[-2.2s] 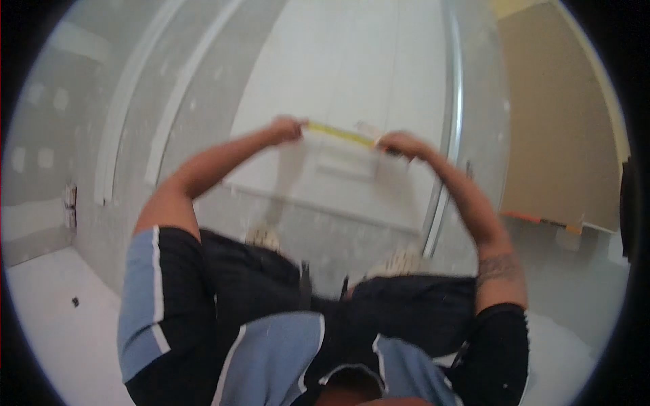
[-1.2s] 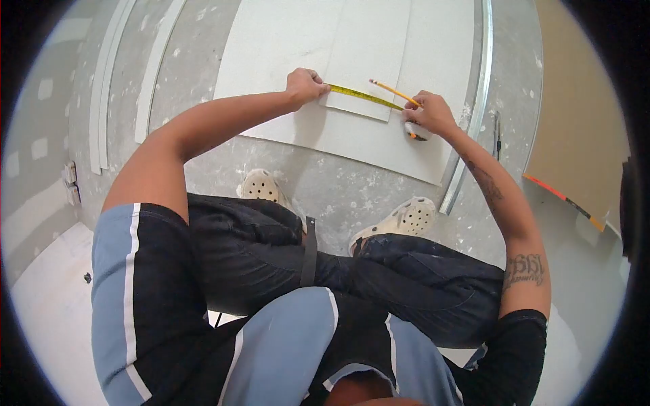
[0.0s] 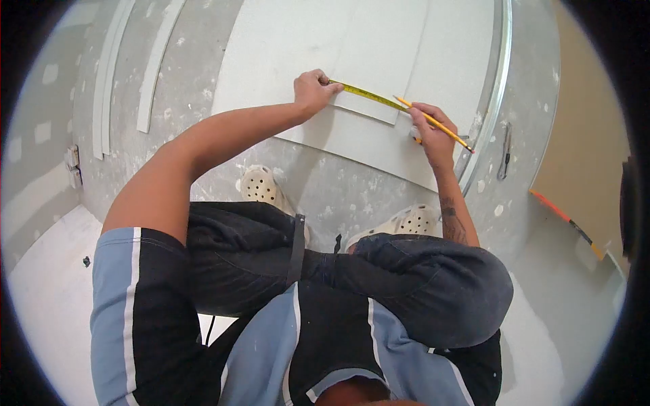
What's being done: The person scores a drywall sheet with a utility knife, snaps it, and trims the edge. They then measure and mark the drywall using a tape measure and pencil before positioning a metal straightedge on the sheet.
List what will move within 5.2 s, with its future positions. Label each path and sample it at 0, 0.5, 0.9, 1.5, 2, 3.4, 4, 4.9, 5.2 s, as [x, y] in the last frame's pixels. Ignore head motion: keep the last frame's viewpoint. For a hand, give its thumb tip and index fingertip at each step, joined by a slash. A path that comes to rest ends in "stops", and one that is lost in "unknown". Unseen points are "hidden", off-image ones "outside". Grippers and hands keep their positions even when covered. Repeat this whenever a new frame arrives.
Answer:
tape measure with yellow blade: [416, 132] [406, 111] [405, 111] [404, 111] [404, 110] [404, 109] [422, 147] hidden hidden
yellow pencil: [435, 123] [417, 129] [416, 128] [415, 127] [415, 127] [417, 122] [429, 133] hidden hidden
right hand: [417, 109]/[415, 105] [404, 117]/[403, 110] [404, 115]/[402, 109] [403, 115]/[401, 109] [403, 116]/[401, 110] [401, 114]/[399, 110] [421, 145]/[426, 119] unknown

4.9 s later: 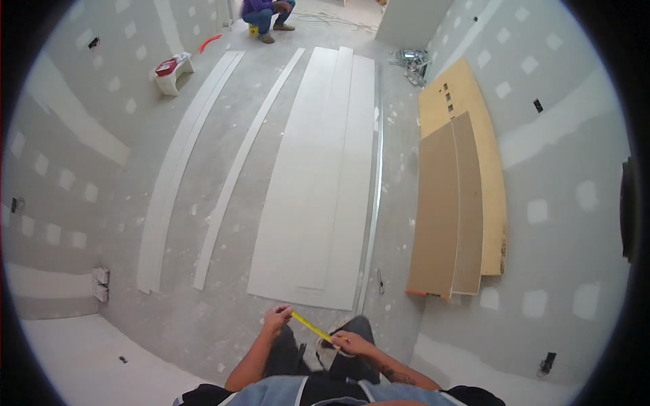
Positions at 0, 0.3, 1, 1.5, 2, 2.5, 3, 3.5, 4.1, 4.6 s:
tape measure with yellow blade: [331, 342] [365, 312] [463, 133] [447, 61] [412, 43] [406, 56] [381, 19] [398, 12] [406, 17] [400, 14]
yellow pencil: hidden hidden [474, 138] [472, 71] hidden hidden hidden hidden hidden hidden
left hand: [290, 305]/[289, 304] [324, 267]/[332, 274] [457, 127]/[460, 133] [438, 50]/[443, 53] [408, 38]/[410, 40] [398, 52]/[400, 55] [373, 16]/[375, 19] [398, 13]/[399, 15] [407, 18]/[408, 19] [399, 17]/[400, 18]
right hand: [332, 336]/[334, 338] [368, 306]/[366, 306] [471, 132]/[467, 135] [468, 65]/[467, 68] [455, 90]/[456, 94] [420, 11]/[419, 16] [383, 5]/[383, 7] outside outside outside/[353, 1]

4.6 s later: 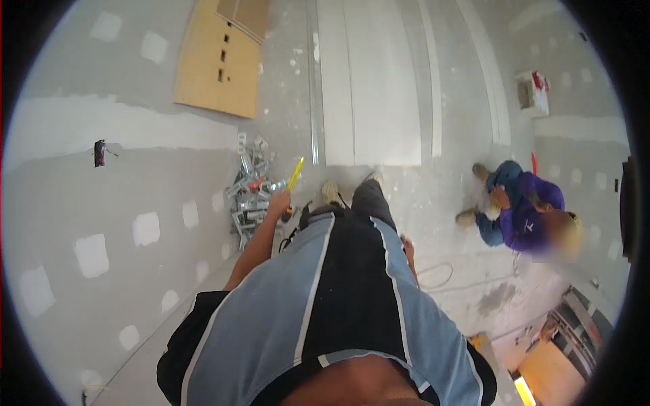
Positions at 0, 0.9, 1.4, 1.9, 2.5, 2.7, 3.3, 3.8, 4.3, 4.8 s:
tape measure with yellow blade: [286, 212] [335, 151] [346, 151] [350, 154] [336, 153] [336, 154] [343, 155] stops
left hand: [288, 192]/[285, 196] [347, 143]/[342, 144] [357, 146]/[353, 146] [359, 148]/[356, 148] [348, 149]/[343, 150] [347, 148]/[344, 149] [354, 147]/[348, 148] stops
right hand: [400, 233]/[398, 244] [382, 151]/[382, 150] [381, 142]/[379, 145] [377, 146]/[380, 147] [378, 148]/[380, 151] [378, 149]/[379, 150] [379, 149]/[379, 150] [380, 150]/[380, 149] [373, 142]/[372, 142] [378, 143]/[378, 140]

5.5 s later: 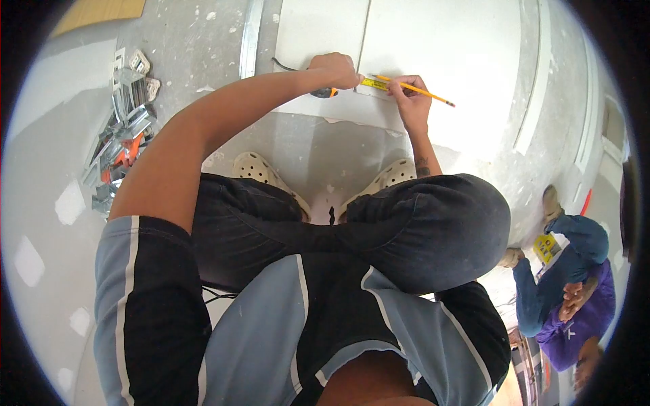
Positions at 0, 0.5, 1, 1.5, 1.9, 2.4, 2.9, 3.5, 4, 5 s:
tape measure with yellow blade: [325, 91] [325, 92] [325, 91] [325, 92] [325, 92] [325, 92] [325, 92] [317, 120] [367, 90] [496, 108]
yellow pencil: [413, 89] [412, 91] [410, 90] [408, 89] [409, 90] [409, 89] [408, 87] [441, 94] [497, 103] [532, 113]
left hand: [362, 75]/[341, 68] [362, 76]/[341, 68] [363, 75]/[341, 70] [362, 75]/[341, 70] [363, 75]/[342, 69] [362, 75]/[342, 69] [362, 75]/[340, 71] [360, 127]/[334, 128] [397, 37]/[389, 60] [346, 25]/[330, 16]
right hand: [395, 81]/[395, 76] [391, 80]/[389, 75] [388, 82]/[385, 78] [387, 81]/[384, 78] [386, 81]/[383, 78] [386, 81]/[383, 77] [385, 79]/[383, 76] [413, 87]/[406, 96] [442, 83]/[432, 80] [488, 99]/[513, 115]

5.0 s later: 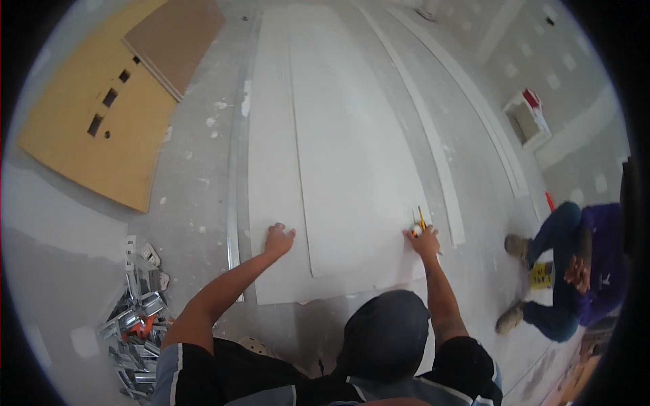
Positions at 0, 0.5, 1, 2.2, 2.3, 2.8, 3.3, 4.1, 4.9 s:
yellow pencil: [421, 220] [433, 209] stops
long metal straightedge channel: [235, 137] [235, 137] [235, 137] [232, 139] [234, 140] [267, 130] [290, 118] [310, 137] [309, 57]
left hand: [293, 230]/[282, 224] [312, 221]/[305, 232] [328, 248]/[314, 249] [236, 235]/[222, 236] [241, 222]/[229, 227] [302, 265]/[287, 272] [324, 266]/[311, 271] [342, 259]/[325, 263] [144, 303]/[144, 301]
right hand: [407, 230]/[431, 225] [344, 221]/[352, 222] [348, 240]/[357, 238] [328, 247]/[330, 238] [319, 238]/[317, 237] [271, 191]/[268, 202] [291, 206]/[298, 208] [314, 211]/[328, 210] [445, 312]/[448, 319]

